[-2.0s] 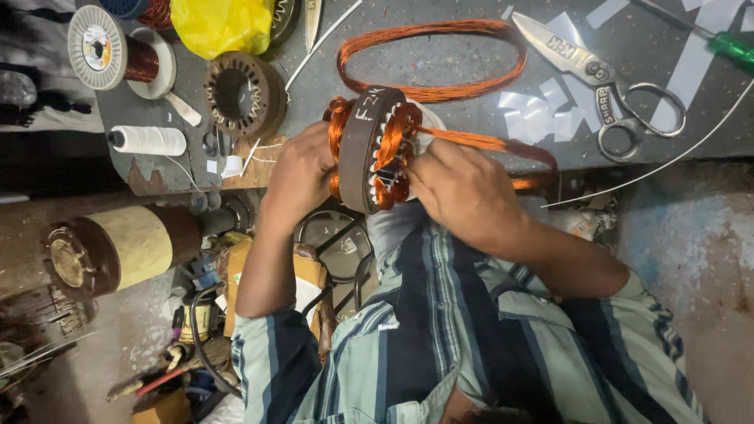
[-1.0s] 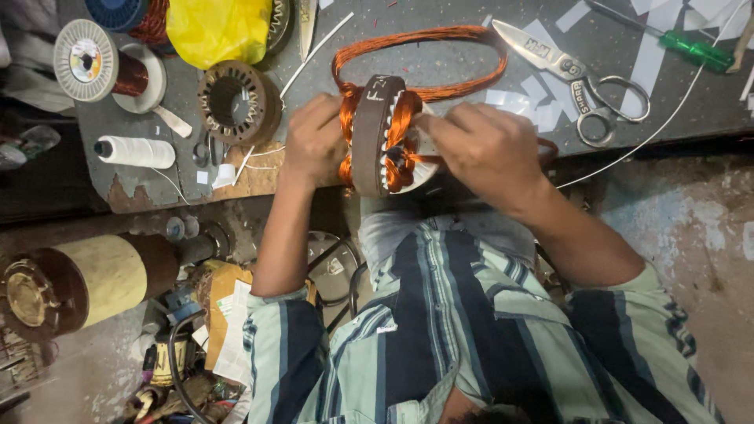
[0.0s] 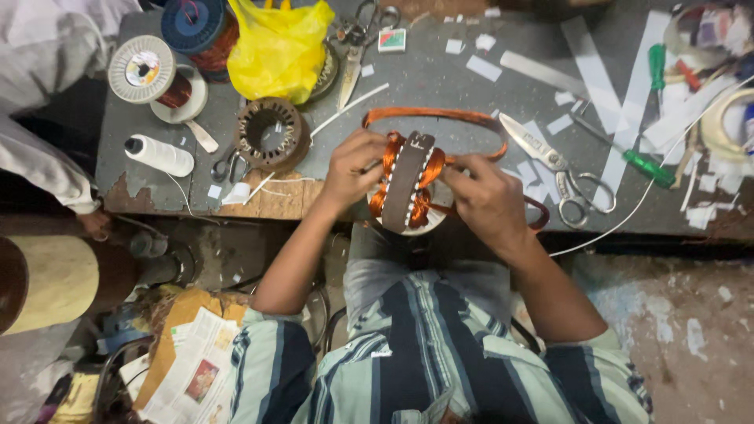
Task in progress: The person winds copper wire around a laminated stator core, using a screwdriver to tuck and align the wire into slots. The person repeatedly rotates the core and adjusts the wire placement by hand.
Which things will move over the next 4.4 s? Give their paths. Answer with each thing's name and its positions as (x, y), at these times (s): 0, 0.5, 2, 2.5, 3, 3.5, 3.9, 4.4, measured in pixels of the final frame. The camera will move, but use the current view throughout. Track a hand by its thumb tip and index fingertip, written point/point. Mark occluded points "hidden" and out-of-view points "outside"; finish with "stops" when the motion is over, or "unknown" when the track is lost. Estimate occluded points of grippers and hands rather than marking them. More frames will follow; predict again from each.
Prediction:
copper wire coil: (501, 208) (491, 210) (507, 214) (471, 197) (489, 220) (488, 214) (478, 203) (493, 211)
left hand: (383, 164)/(390, 150) (382, 168)/(393, 156) (366, 198)/(379, 189) (377, 194)/(382, 186) (378, 190)/(387, 182) (383, 178)/(389, 159) (389, 172)/(387, 155) (391, 185)/(390, 175)
right hand: (455, 180)/(441, 169) (437, 178)/(443, 177) (432, 199)/(440, 171) (491, 185)/(480, 186) (551, 225)/(544, 229) (547, 220)/(550, 201) (451, 179)/(446, 166) (434, 200)/(442, 168)

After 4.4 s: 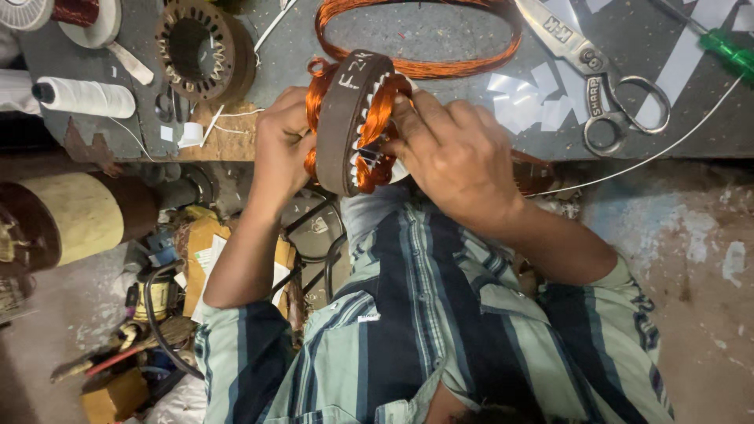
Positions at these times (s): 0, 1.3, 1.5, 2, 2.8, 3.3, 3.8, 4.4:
brown stator core with copper windings: (350, 122) (342, 138) (342, 138) (342, 138) (342, 138) (366, 128) (360, 127) (352, 131)
copper wire coil: (477, 159) (454, 141) (498, 186) (490, 186) (420, 201) (439, 145) (416, 151) (405, 153)
left hand: (337, 129)/(334, 115) (453, 203)/(487, 156) (462, 152)/(479, 135) (470, 158)/(489, 149) (393, 225)/(394, 221) (358, 154)/(364, 131) (333, 138)/(339, 109) (337, 142)/(341, 123)
right hand: (394, 149)/(399, 103) (521, 159)/(523, 148) (543, 183)/(537, 185) (521, 286)/(492, 269) (404, 182)/(403, 157) (422, 147)/(428, 137) (407, 154)/(406, 139) (401, 160)/(404, 146)

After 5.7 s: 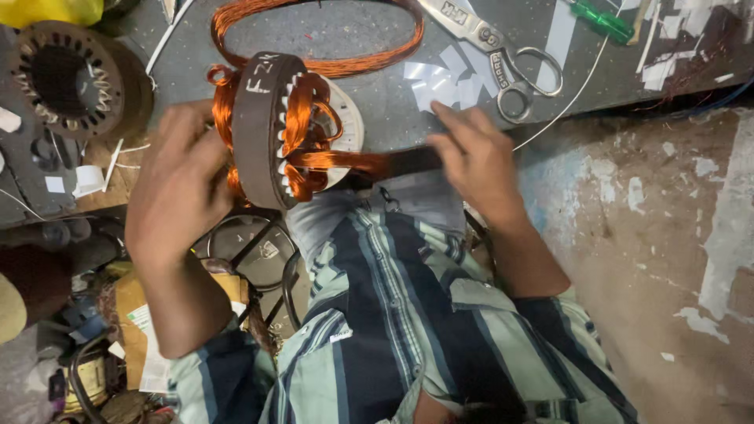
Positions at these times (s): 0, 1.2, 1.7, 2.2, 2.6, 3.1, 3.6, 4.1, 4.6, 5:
brown stator core with copper windings: (265, 130) (296, 139) (302, 124) (298, 130) (294, 133) (296, 128) (296, 127) (293, 111) (294, 113) (305, 117)
copper wire coil: (359, 163) (359, 163) (359, 163) (359, 163) (359, 163) (359, 163) (335, 144) (356, 147) (327, 153) (358, 158)
small white insulation paper piece: hidden (376, 224) (338, 148) (337, 150) (332, 150) hidden hidden hidden hidden hidden
left hand: (222, 181)/(227, 145) (360, 231)/(354, 223) (260, 153)/(254, 132) (274, 156)/(265, 135) (267, 147)/(264, 124) (274, 151)/(269, 125) (255, 158)/(264, 132) (258, 129)/(257, 112) (244, 115)/(246, 99) (267, 123)/(267, 111)
right hand: (431, 136)/(436, 104) (372, 228)/(372, 220) (353, 157)/(368, 152) (348, 157)/(356, 149) (339, 150)/(341, 137) (339, 149)/(336, 135) (359, 161)/(347, 156) (358, 115)/(346, 104) (294, 120)/(290, 51) (344, 93)/(326, 50)

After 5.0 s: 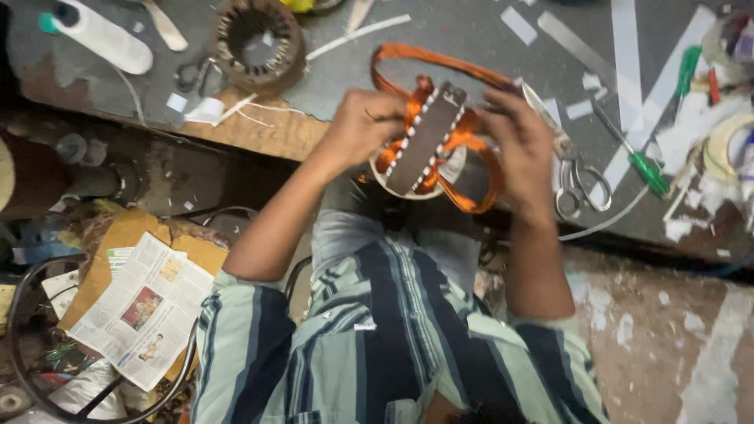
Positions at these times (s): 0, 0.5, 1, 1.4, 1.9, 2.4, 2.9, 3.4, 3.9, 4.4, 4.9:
brown stator core with copper windings: (426, 138) (430, 140) (431, 139) (428, 134) (421, 133) (420, 136) (415, 140) (422, 137) (439, 130) stops
copper wire coil: (474, 177) (460, 189) (466, 188) (454, 180) (467, 178) (473, 182) (464, 191) (477, 174) stops
left hand: (407, 127)/(413, 118) (409, 137)/(398, 126) (412, 136)/(402, 123) (409, 130)/(407, 116) (399, 122)/(403, 105) (397, 131)/(404, 111) (399, 130)/(400, 111) (399, 114)/(414, 92) (417, 123)/(417, 96) stops
right hand: (492, 125)/(489, 94) (476, 183)/(469, 165) (483, 171)/(490, 168) (458, 166)/(468, 153) (455, 137)/(464, 132) (456, 145)/(466, 134) (466, 149)/(469, 147) (484, 187)/(486, 161) (559, 151)/(564, 140) (558, 149)/(558, 140) (554, 153)/(561, 137)

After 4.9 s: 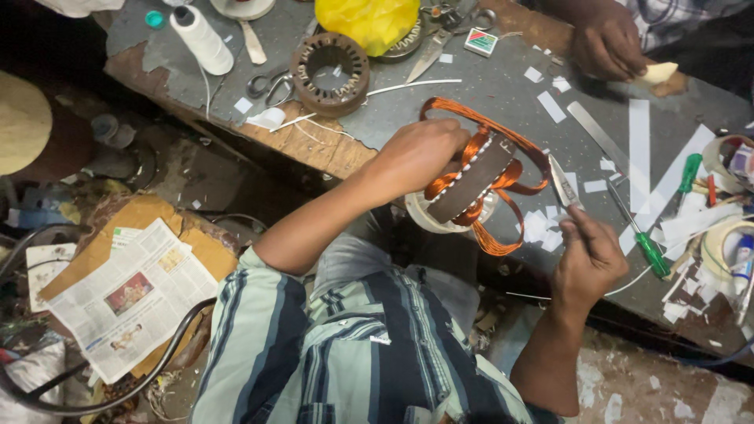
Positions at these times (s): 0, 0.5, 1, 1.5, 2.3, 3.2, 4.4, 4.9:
copper wire coil: (498, 224) (498, 224) (498, 224) (490, 233) (497, 232) (482, 238) (469, 257) (480, 257)
small white insulation paper piece: hidden (556, 220) (528, 205) hidden hidden hidden hidden hidden
left hand: (457, 167)/(458, 147) (455, 168)/(456, 147) (449, 167)/(454, 148) (444, 170)/(446, 152) (450, 162)/(459, 139) (463, 206)/(482, 172) (424, 242)/(416, 218) (461, 274)/(466, 268)
right hand: (566, 221)/(574, 208) (552, 226)/(569, 213) (529, 215)/(542, 210) (495, 196)/(503, 196) (494, 189)/(502, 190) (498, 222)/(491, 206) (478, 292)/(477, 284) (501, 284)/(497, 286)

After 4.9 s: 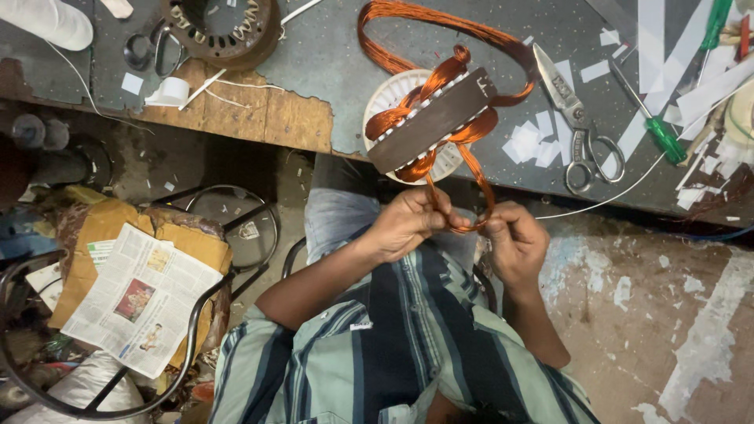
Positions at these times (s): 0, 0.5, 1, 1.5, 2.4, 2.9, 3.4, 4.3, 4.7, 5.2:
copper wire coil: (462, 192) (456, 191) (453, 191) (455, 189) (456, 188) (457, 193) (461, 198) (466, 189) (460, 186) (456, 175)
left hand: (442, 220)/(446, 212) (442, 218)/(442, 212) (440, 218)/(440, 214) (441, 217)/(438, 212) (441, 216)/(437, 212) (440, 220)/(435, 214) (413, 252)/(431, 243) (441, 213)/(445, 202) (386, 101)/(399, 92) (408, 65)/outside
right hand: (490, 220)/(486, 223) (511, 207)/(515, 205) (558, 197)/(557, 197) (520, 200)/(511, 204) (580, 173)/(589, 173) (496, 212)/(483, 205) (481, 257)/(460, 211) (441, 180)/(450, 151) (445, 176)/(449, 151) (447, 176)/(441, 161)

